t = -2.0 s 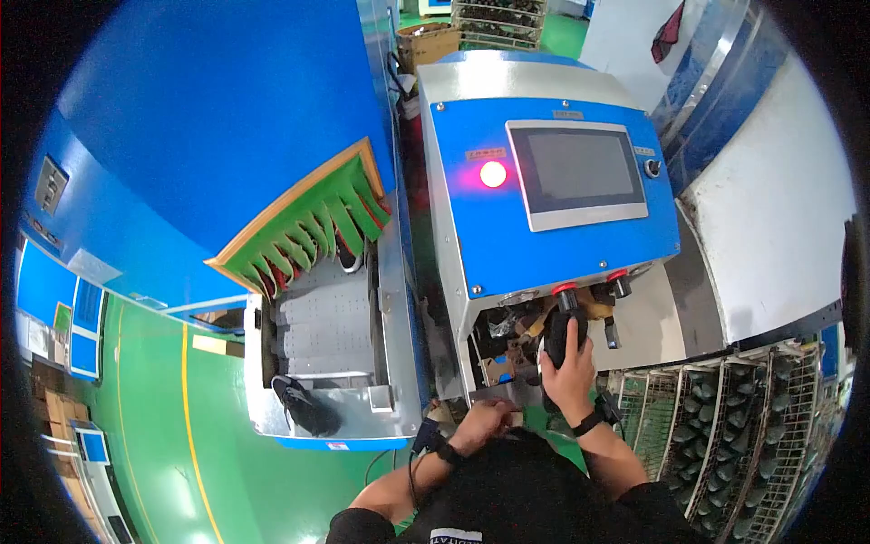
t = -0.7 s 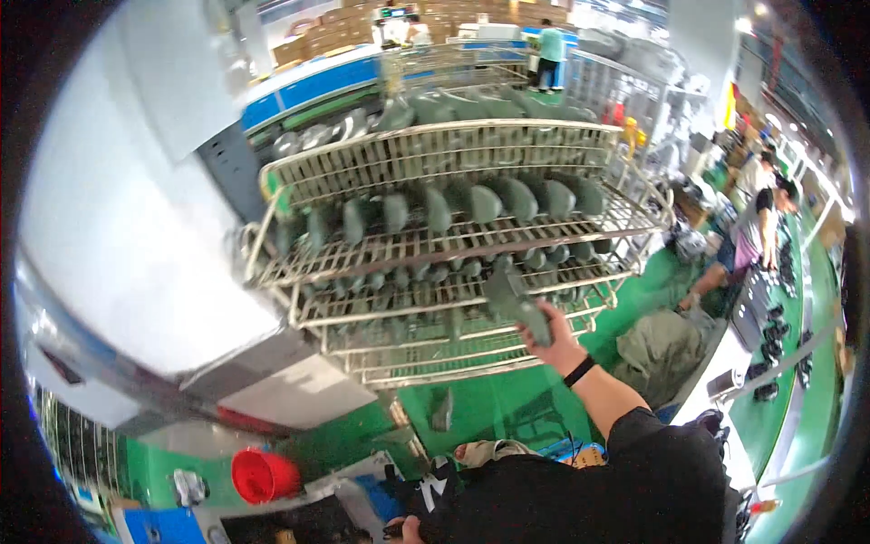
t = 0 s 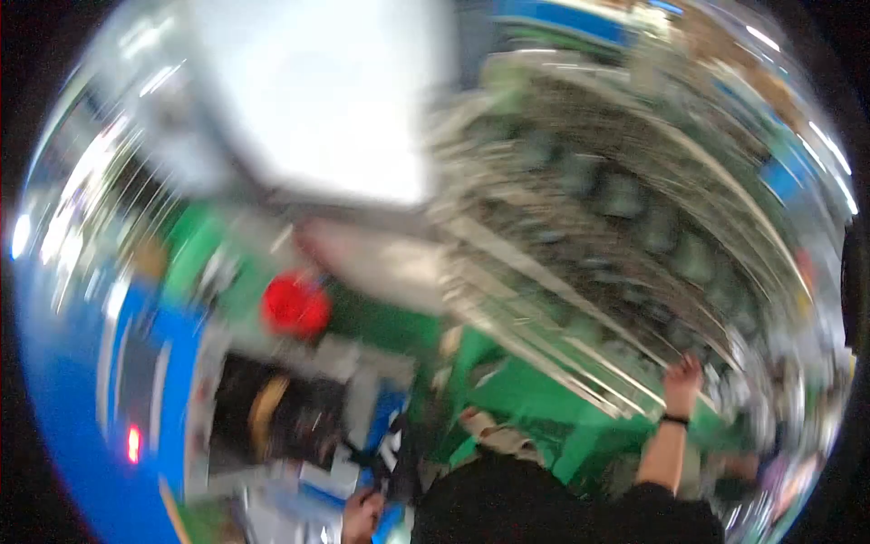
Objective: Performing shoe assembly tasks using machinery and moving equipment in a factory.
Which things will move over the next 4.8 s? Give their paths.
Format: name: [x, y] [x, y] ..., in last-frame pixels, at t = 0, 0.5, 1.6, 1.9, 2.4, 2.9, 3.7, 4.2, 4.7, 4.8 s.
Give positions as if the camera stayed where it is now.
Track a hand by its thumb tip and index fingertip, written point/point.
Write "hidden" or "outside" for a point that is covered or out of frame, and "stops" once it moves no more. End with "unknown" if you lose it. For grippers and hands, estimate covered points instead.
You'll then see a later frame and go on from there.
black sneaker with white logo: [391, 457] outside outside hidden hidden hidden hidden hidden hidden hidden
black sneaker with white logo: [237, 476] [237, 476] [237, 476] [237, 476] [233, 479] [271, 529] [342, 428] [295, 426] [289, 427] [289, 430]
left hand: [380, 502]/[380, 496] outside outside outside [257, 476]/[251, 482] [300, 539]/[295, 519] [362, 479]/[375, 478] [357, 491]/[365, 487] [338, 480]/[350, 478] [332, 472]/[351, 470]
right hand: [696, 358]/[692, 359] [394, 395]/[396, 392] [321, 462]/[312, 459] [186, 460]/[156, 450] [203, 462]/[177, 444] [281, 539]/[253, 489] [354, 412]/[332, 377] [309, 426]/[284, 392] [310, 427]/[287, 390] [317, 434]/[289, 396]

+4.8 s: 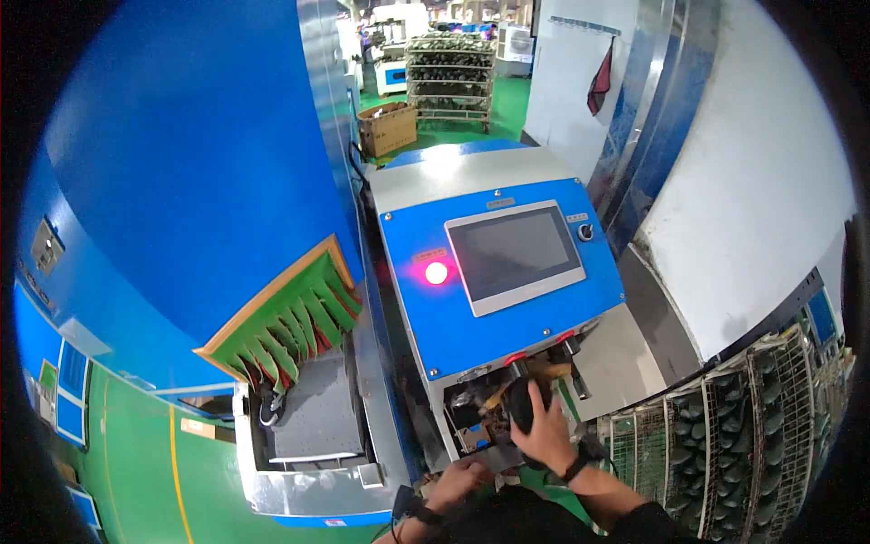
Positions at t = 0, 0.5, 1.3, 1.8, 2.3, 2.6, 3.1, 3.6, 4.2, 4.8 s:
black sneaker with white logo: [527, 411] [532, 501] [605, 515] [640, 512] [571, 504] [371, 483] [302, 482] stops
black sneaker with white logo: [272, 404] [272, 404] [272, 404] [272, 404] [272, 404] [272, 404] [272, 404] [328, 399] [517, 477] [542, 420]
green shoe last: hidden [527, 432] outside hidden hidden hidden hidden hidden hidden hidden
left hand: [482, 461]/[490, 470] [510, 480]/[518, 500] [583, 492]/[558, 478] [622, 512]/[604, 498] [530, 504]/[523, 499] [356, 503]/[353, 499] [288, 433]/[277, 425] [335, 410]/[324, 402] [482, 499]/[477, 493] [502, 463]/[506, 472]
right hand: [515, 426]/[536, 382] [547, 468]/[567, 445] outside outside [694, 539]/[692, 534] [623, 436]/[619, 421] [453, 365]/[458, 332] [449, 373]/[455, 339] [526, 463]/[509, 466] [539, 426]/[538, 384]

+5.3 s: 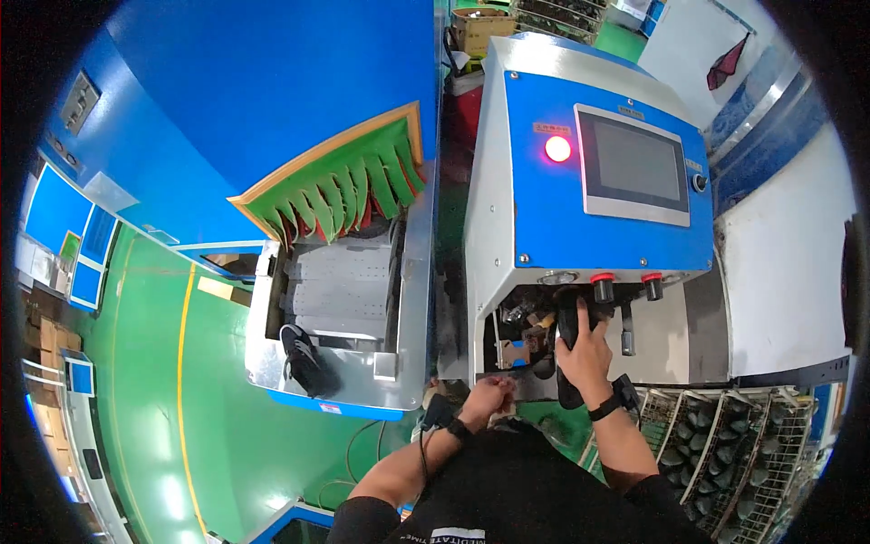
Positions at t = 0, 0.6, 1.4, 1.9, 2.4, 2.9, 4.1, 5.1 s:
black sneaker with white logo: [307, 363] [307, 363] hidden hidden hidden [286, 355] outside hidden
black sneaker with white logo: [571, 343] [563, 440] [550, 429] [585, 477] [557, 453] [309, 348] outside hidden
black sneaker with white logo: hidden hidden hidden hidden hidden [344, 260] [344, 260] [360, 296]
green shoe last: hidden [571, 362] outside hidden hidden hidden hidden hidden
left hand: [513, 379]/[514, 393] [548, 402]/[555, 426] [539, 409]/[530, 409] [580, 451]/[581, 455] [530, 440]/[517, 437] [327, 382]/[318, 383] [331, 514]/[325, 512] [369, 349]/[377, 333]
right hand: [565, 342]/[586, 300] [556, 459]/[583, 425] outside outside outside [594, 412]/[591, 405] [537, 344]/[529, 332] [503, 310]/[515, 271]

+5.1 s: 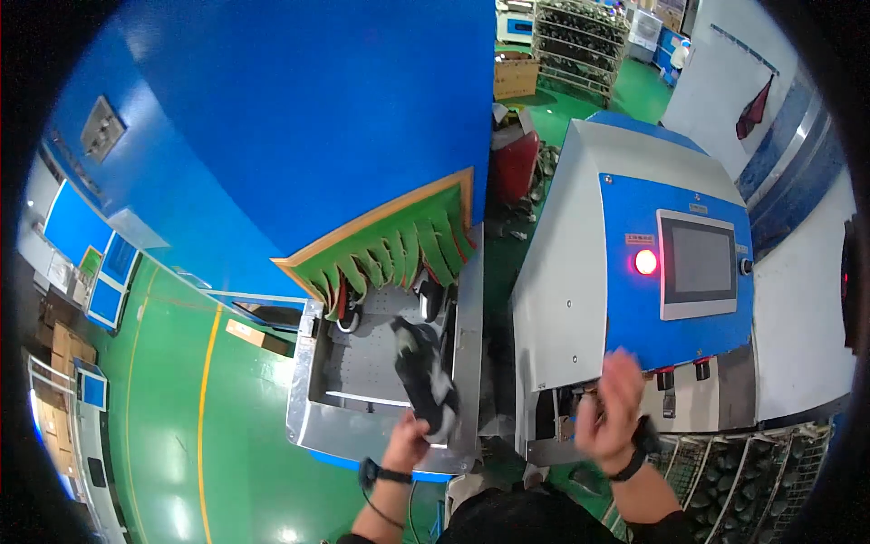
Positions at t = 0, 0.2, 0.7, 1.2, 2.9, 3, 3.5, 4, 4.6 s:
black sneaker with white logo: [426, 379] [526, 469] [623, 479] [657, 461] [553, 505] [543, 489] [604, 464] [542, 484] [358, 427]
green shoe last: hidden [495, 402] [566, 421] [619, 432] [593, 427] [611, 434] hidden hidden hidden
left hand: [425, 423]/[431, 405] [497, 499]/[517, 496] [576, 494]/[569, 491] [590, 488]/[579, 486] [546, 477]/[548, 482] [529, 461]/[530, 470] [568, 461]/[559, 468] [501, 470]/[500, 467] [379, 438]/[365, 441]
right hand: [582, 404]/[600, 374] [543, 446]/[529, 431] [602, 495]/[621, 435] [646, 450]/[658, 411] [597, 455]/[603, 431] [611, 459]/[621, 430] [752, 452]/[763, 458] [751, 447]/[754, 449] [603, 373]/[628, 336]

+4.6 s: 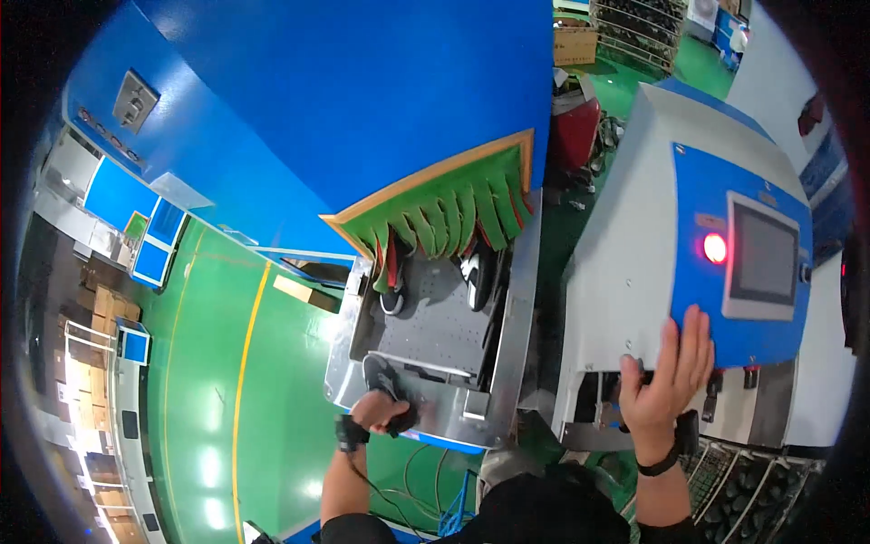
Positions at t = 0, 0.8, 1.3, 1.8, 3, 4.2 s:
black sneaker with white logo: [393, 288] [436, 314] [592, 481] [694, 468] [670, 432] hidden
green shoe last: hidden hidden [542, 444] [658, 426] hidden [765, 500]
left hand: [409, 405]/[395, 407] [439, 334]/[447, 331] [567, 493]/[556, 444] [629, 492]/[613, 504] [593, 444]/[591, 455] [593, 458]/[584, 466]
right hand: [642, 362]/[672, 324] [627, 374]/[667, 343] [590, 465]/[589, 416] [678, 453]/[696, 412] [630, 448]/[669, 425] [769, 491]/[769, 501]

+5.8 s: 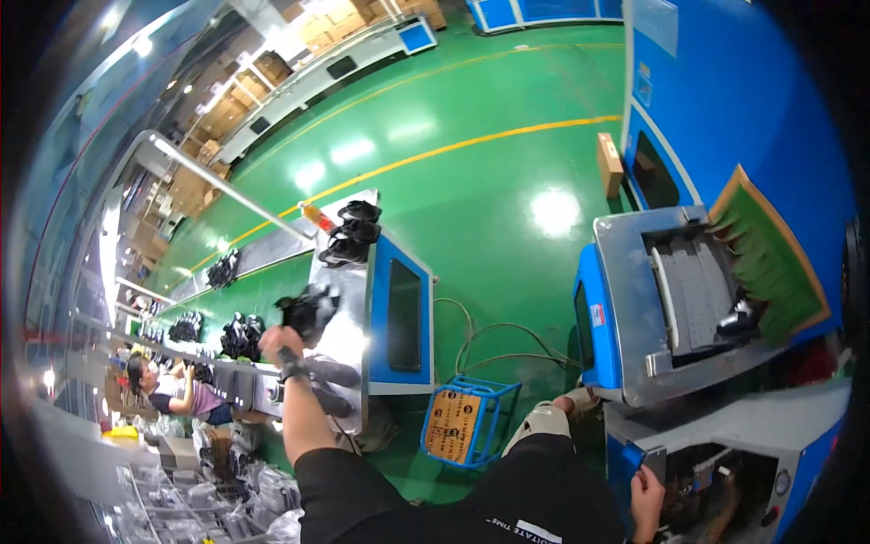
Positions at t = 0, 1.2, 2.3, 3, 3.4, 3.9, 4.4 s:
black sneaker with white logo: [738, 321] [752, 316] outside [675, 523] [681, 457] [738, 481] outside
left hand: [325, 323]/[323, 327] [735, 329]/[736, 315] [654, 543]/[709, 508] [663, 515]/[710, 485] [667, 446]/[697, 414] [716, 473]/[736, 432] [672, 501]/[665, 489]

